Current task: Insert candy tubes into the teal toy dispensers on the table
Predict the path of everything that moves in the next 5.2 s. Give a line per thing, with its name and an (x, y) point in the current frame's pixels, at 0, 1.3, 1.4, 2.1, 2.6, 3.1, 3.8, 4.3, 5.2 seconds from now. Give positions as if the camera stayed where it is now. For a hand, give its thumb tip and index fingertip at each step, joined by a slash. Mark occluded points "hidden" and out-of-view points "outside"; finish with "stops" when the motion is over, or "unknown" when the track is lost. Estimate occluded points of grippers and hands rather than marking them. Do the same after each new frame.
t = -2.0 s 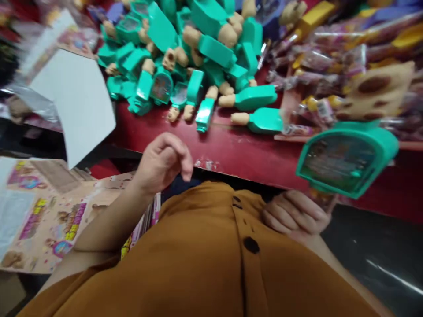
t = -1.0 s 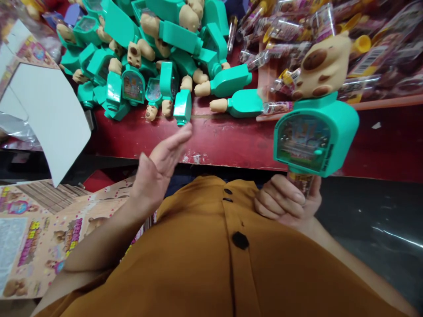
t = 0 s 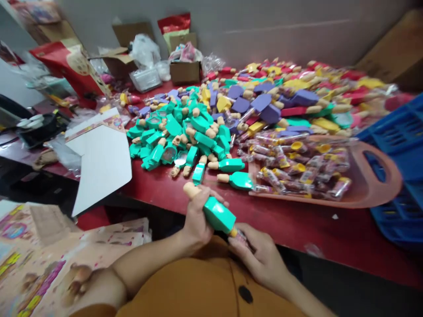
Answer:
teal toy dispenser with candy tube: (219, 215) (246, 115) stops
teal toy dispenser: (198, 173) (208, 184) (212, 189) (233, 235) (236, 225) (231, 214) (236, 100) (236, 100) hidden
clear candy tube with yellow cap: hidden (275, 151) (254, 176) (254, 233) (254, 227) (251, 218) (241, 109) stops
teal toy dispenser: (231, 165) (231, 165) (231, 165) (231, 165) (231, 165) (231, 165) (232, 164) (224, 211) (219, 222)
clear candy tube with yellow cap: hidden hidden hidden hidden hidden hidden hidden (249, 205) (243, 224)
left hand: (209, 186)/(209, 196) (216, 186)/(213, 181) (221, 195)/(216, 188) (232, 257)/(230, 249) (233, 247)/(228, 233) (224, 213)/(227, 212) (225, 169)/(228, 160) (231, 221)/(228, 208) (211, 213)/(216, 212)
right hand: (229, 240)/(225, 234) (263, 143)/(272, 144) (260, 170)/(264, 165) (251, 256)/(256, 261) (247, 240)/(253, 242) (242, 223)/(252, 238) (246, 157)/(245, 160) (249, 208)/(248, 200) (231, 221)/(239, 233)

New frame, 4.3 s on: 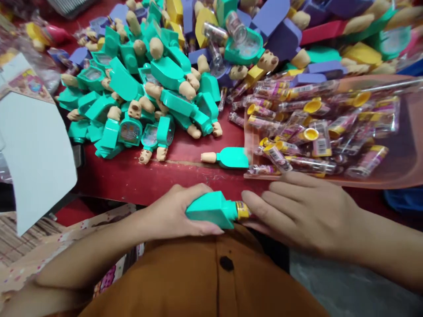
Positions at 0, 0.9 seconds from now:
teal toy dispenser: (211, 210) (205, 222)
clear candy tube with yellow cap: (245, 210) (235, 224)
left hand: (220, 229)/(216, 204) (194, 213)/(201, 209)
right hand: (246, 215)/(243, 200) (220, 227)/(230, 230)

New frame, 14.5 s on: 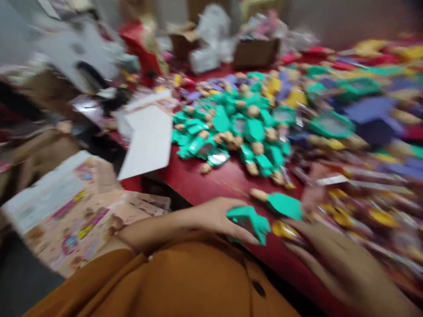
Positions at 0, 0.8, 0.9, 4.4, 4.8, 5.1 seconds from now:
teal toy dispenser: (249, 224) (240, 280) (239, 281) hidden hidden hidden
clear candy tube with yellow cap: (288, 232) (273, 301) (272, 304) hidden hidden hidden
teal toy dispenser: (285, 206) (285, 206) (285, 206) (246, 240) (308, 127) (250, 179)
clear candy tube with yellow cap: hidden hidden hidden (261, 248) (335, 151) (270, 202)
left hand: (263, 249)/(254, 229) (247, 307)/(242, 282) (245, 302)/(242, 278) (247, 241)/(245, 234) (248, 178)/(235, 156) (248, 155)/(245, 163)
right hand: (290, 248)/(280, 230) (265, 302)/(263, 305) (260, 299)/(259, 307) (260, 235)/(271, 260) (312, 153)/(312, 168) (259, 204)/(263, 203)

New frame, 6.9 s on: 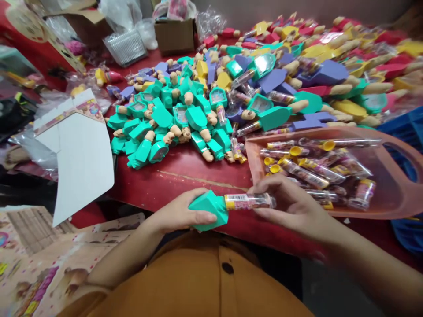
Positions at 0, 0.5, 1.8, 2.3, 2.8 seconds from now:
teal toy dispenser: (209, 210) (220, 247) hidden hidden hidden
clear candy tube with yellow cap: (249, 202) (243, 251) hidden hidden hidden
left hand: (216, 219)/(213, 203) (231, 270)/(220, 251) unknown
right hand: (253, 207)/(253, 197) (242, 258)/(246, 251) unknown

